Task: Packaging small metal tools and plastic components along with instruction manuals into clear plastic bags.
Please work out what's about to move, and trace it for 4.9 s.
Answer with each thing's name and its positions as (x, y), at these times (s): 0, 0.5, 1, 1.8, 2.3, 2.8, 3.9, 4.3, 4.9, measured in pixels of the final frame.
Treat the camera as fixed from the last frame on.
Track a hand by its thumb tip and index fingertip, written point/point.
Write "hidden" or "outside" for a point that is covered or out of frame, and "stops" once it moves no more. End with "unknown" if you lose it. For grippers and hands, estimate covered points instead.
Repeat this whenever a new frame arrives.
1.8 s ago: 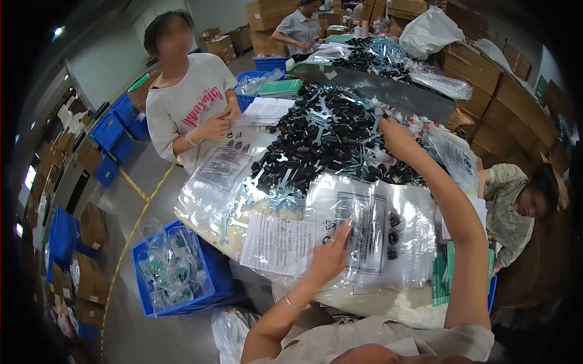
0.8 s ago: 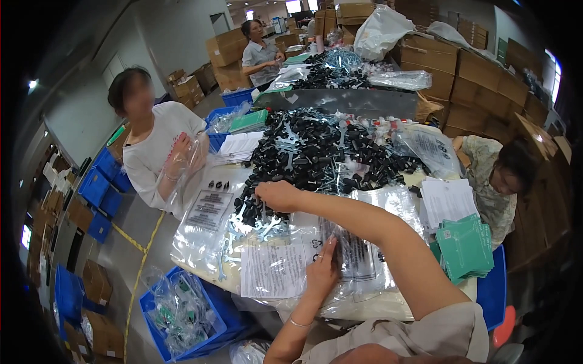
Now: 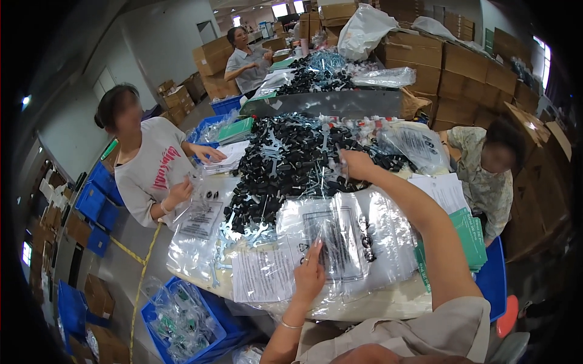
clear plastic bag with white leaflet: (278, 273) (278, 273) (272, 274) (285, 270) (279, 274) (291, 271) (289, 269) (291, 270) (291, 262)
handful of small tools and plastic parts: (343, 164) (334, 168) (327, 163) (344, 260) (276, 250) (253, 280) (251, 280) (251, 279) hidden
handful of small hardware parts: hidden hidden hidden hidden hidden (356, 176) (347, 171) (338, 179) (309, 173)
left hand: (316, 264)/(320, 242) (314, 265)/(319, 244) (299, 266)/(303, 245) (329, 263)/(324, 228) (317, 259)/(308, 224) (329, 260)/(327, 235) (327, 261)/(327, 235) (328, 261)/(328, 236) (322, 255)/(324, 231)
right hand: (344, 170)/(344, 158) (340, 172)/(336, 168) (330, 172)/(328, 163) (319, 253)/(321, 260) (308, 263)/(308, 260) (357, 181)/(358, 176) (346, 170)/(348, 170) (334, 183)/(339, 176) (305, 183)/(311, 175)

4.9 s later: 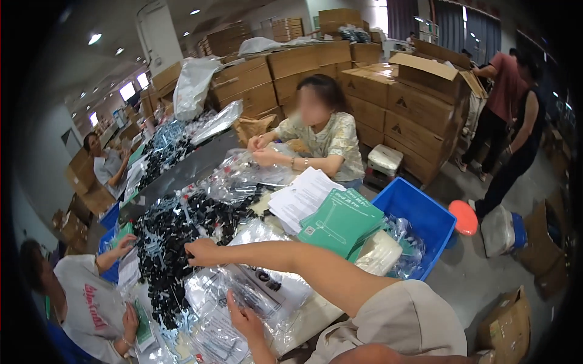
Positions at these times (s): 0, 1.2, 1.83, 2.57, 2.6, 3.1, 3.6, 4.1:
clear plastic bag with white leaflet: (223, 332) (168, 316) outside (457, 224) (454, 224) hidden hidden hidden
handful of small hardware parts: (189, 253) (178, 320) hidden hidden hidden hidden hidden hidden
left hand: (242, 311)/(227, 293) (173, 328)/(169, 319) (86, 346)/(68, 304) (285, 289)/(290, 271) (285, 294)/(289, 277) (273, 361)/(273, 345) outside (296, 351)/(298, 352)
right hand: (191, 264)/(191, 254) (187, 330)/(186, 328) outside (460, 188)/(462, 188) (460, 190)/(462, 191) (399, 280)/(398, 278) (393, 225)/(387, 229) (400, 247)/(398, 245)

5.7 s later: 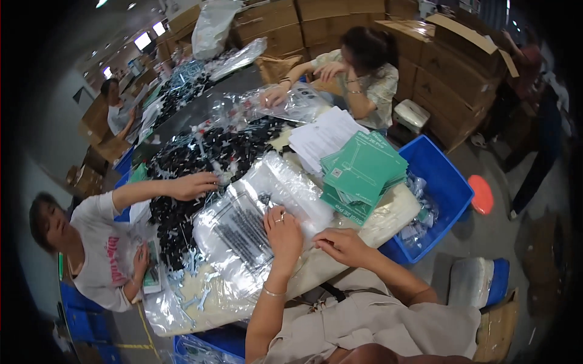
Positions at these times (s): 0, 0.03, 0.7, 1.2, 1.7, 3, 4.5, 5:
clear printed plastic bag: (258, 215) (258, 215) (255, 215) (260, 216) (255, 221) (260, 245) (282, 253) (286, 261)
green instruction manual: (364, 167) (364, 167) (364, 167) (364, 167) (364, 167) (364, 167) (328, 170) (283, 241)
left hand: (303, 220)/(293, 217) (300, 221)/(291, 218) (298, 222)/(294, 216) (282, 222)/(279, 213) (262, 236)/(247, 223) (246, 245)/(246, 227) (259, 236)/(268, 229) (268, 228)/(277, 232)
right hand: (322, 245)/(317, 240) (319, 242)/(314, 237) (300, 215)/(296, 195) (280, 204)/(275, 198) (254, 234)/(259, 230) (260, 245)/(269, 247) (356, 182)/(348, 174) (311, 260)/(298, 258)

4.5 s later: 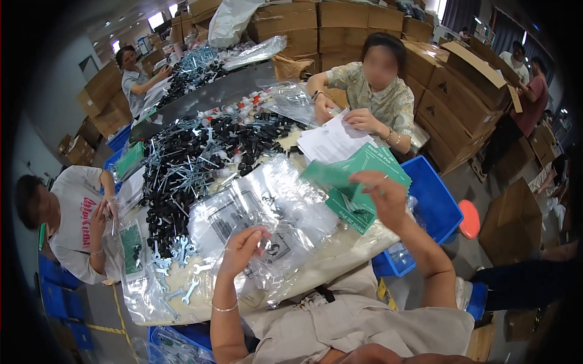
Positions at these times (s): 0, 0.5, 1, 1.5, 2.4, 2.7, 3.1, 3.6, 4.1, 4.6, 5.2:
clear printed plastic bag: (273, 255) (274, 263) (261, 265) (258, 266) (261, 259) (263, 265) (272, 254) (274, 257) (258, 249) (252, 249) (264, 255)
green instruction manual: (335, 177) (281, 243) (294, 238) (299, 235) (232, 218) (258, 212) (271, 211) (271, 213) (258, 212) (255, 214) (278, 220)
white instruction sheet: hidden (324, 153) (320, 157) (332, 150) (296, 141) (276, 196) (287, 189) (285, 184) (280, 186) (301, 194) (319, 225)
left hand: (255, 235)/(263, 229) (264, 228)/(273, 233) (268, 229)/(275, 232) (270, 228)/(277, 232) (220, 225)/(228, 221) (230, 218)/(236, 226) (246, 217)/(248, 226) (250, 219)/(250, 227) (243, 219)/(244, 226) (230, 217)/(234, 230) (247, 216)/(253, 224)
right hand: (362, 190)/(356, 183) (309, 264)/(297, 261) (317, 153)/(317, 150) (308, 147)/(317, 130) (287, 148)/(287, 144) (294, 242)/(286, 229) (312, 214)/(313, 193) (303, 207)/(302, 186) (291, 194)/(290, 187) (306, 205)/(311, 205) (318, 225)/(321, 216)

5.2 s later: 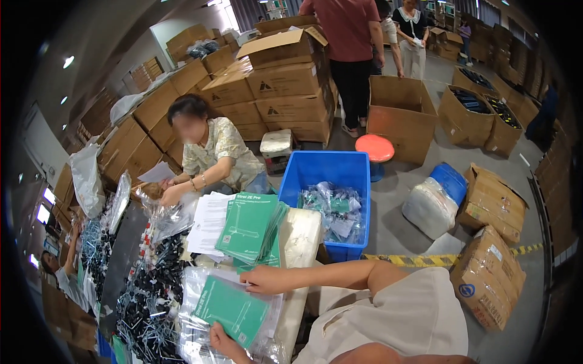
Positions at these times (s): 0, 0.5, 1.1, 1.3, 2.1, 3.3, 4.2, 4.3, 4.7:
clear printed plastic bag: (251, 339) (257, 341) (256, 332) (253, 333) (258, 340) (264, 350) (229, 338) (228, 338) (219, 328)
green instruction manual: (230, 310) (231, 307) (251, 299) (243, 299) (248, 304) (271, 291) (237, 313) (241, 320) (221, 323)
white instruction sheet: (246, 293) (248, 287) (220, 281) (247, 277) (238, 273) (234, 279) (258, 337) (264, 343) (194, 329)
left hand: (212, 326)/(221, 328) (218, 325)/(225, 328) (242, 313)/(247, 324) (236, 315)/(243, 326) (240, 321)/(245, 331) (241, 333)/(236, 329) (233, 355)/(211, 321) (233, 354)/(211, 319) (238, 340)/(216, 304)
right hand: (248, 292)/(245, 284) (284, 298)/(285, 292) (274, 294)/(270, 298) (273, 299)/(267, 302) (275, 294)/(270, 297) (290, 276)/(286, 274) (248, 302)/(244, 302) (246, 305)/(240, 305) (235, 312)/(228, 310)

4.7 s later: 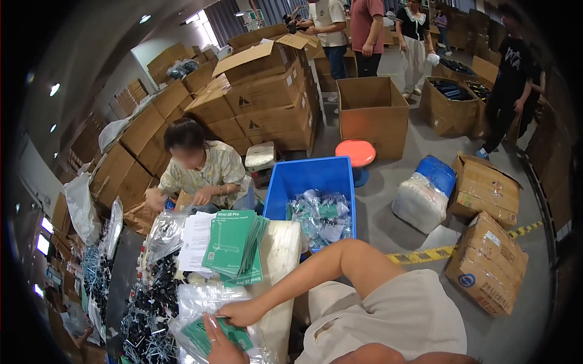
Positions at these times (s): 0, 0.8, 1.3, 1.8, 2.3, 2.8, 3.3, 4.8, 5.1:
clear printed plastic bag: (211, 339) (202, 352) (224, 363) (233, 357) (231, 357) (233, 353) (235, 351) (232, 348) (230, 347)
green instruction manual: (214, 335) (199, 351) outside (227, 361) (228, 360) (231, 358) (231, 354) stops
white instruction sheet: (189, 341) (183, 356) outside outside outside outside outside outside outside
bunch of black-handled hex keys: hidden hidden hidden hidden (173, 282) (173, 279) (156, 286) outside outside
left hand: (231, 349)/(207, 317) (234, 342)/(210, 321) (232, 346)/(212, 329) (241, 339)/(226, 324) (243, 337)/(226, 324) (244, 335)/(230, 323) (246, 332)/(236, 320) (240, 328)/(232, 316) (240, 326)/(230, 314)
right hand: (228, 324)/(221, 322) (211, 340)/(209, 336) (242, 339)/(235, 335) (176, 282)/(174, 281) (181, 280)/(171, 281) (183, 281)/(173, 280) (143, 283)/(148, 286) outside outside

